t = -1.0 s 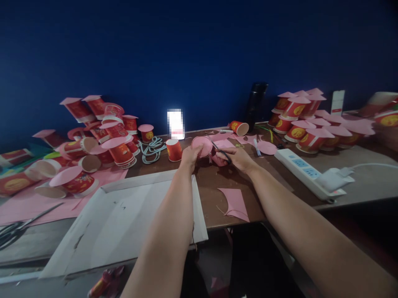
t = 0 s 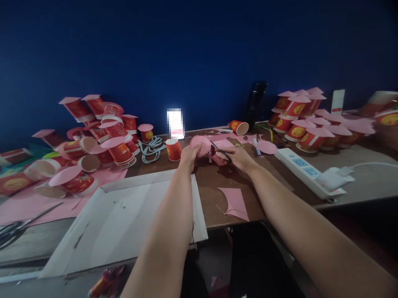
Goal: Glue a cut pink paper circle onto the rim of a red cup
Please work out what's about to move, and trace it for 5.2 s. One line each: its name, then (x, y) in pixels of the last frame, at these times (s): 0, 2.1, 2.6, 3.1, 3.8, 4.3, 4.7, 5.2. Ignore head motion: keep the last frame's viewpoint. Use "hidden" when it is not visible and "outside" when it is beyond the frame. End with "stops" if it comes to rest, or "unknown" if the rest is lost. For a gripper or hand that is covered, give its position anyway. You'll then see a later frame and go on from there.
pink paper circle: (200, 146) (201, 146) (200, 146) (200, 146) (199, 146) (198, 145) (197, 144) (194, 140)

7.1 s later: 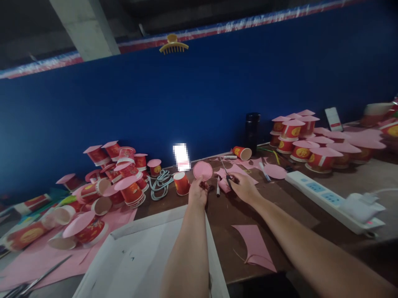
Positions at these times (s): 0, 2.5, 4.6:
pink paper circle: (203, 171) (210, 175) (204, 173)

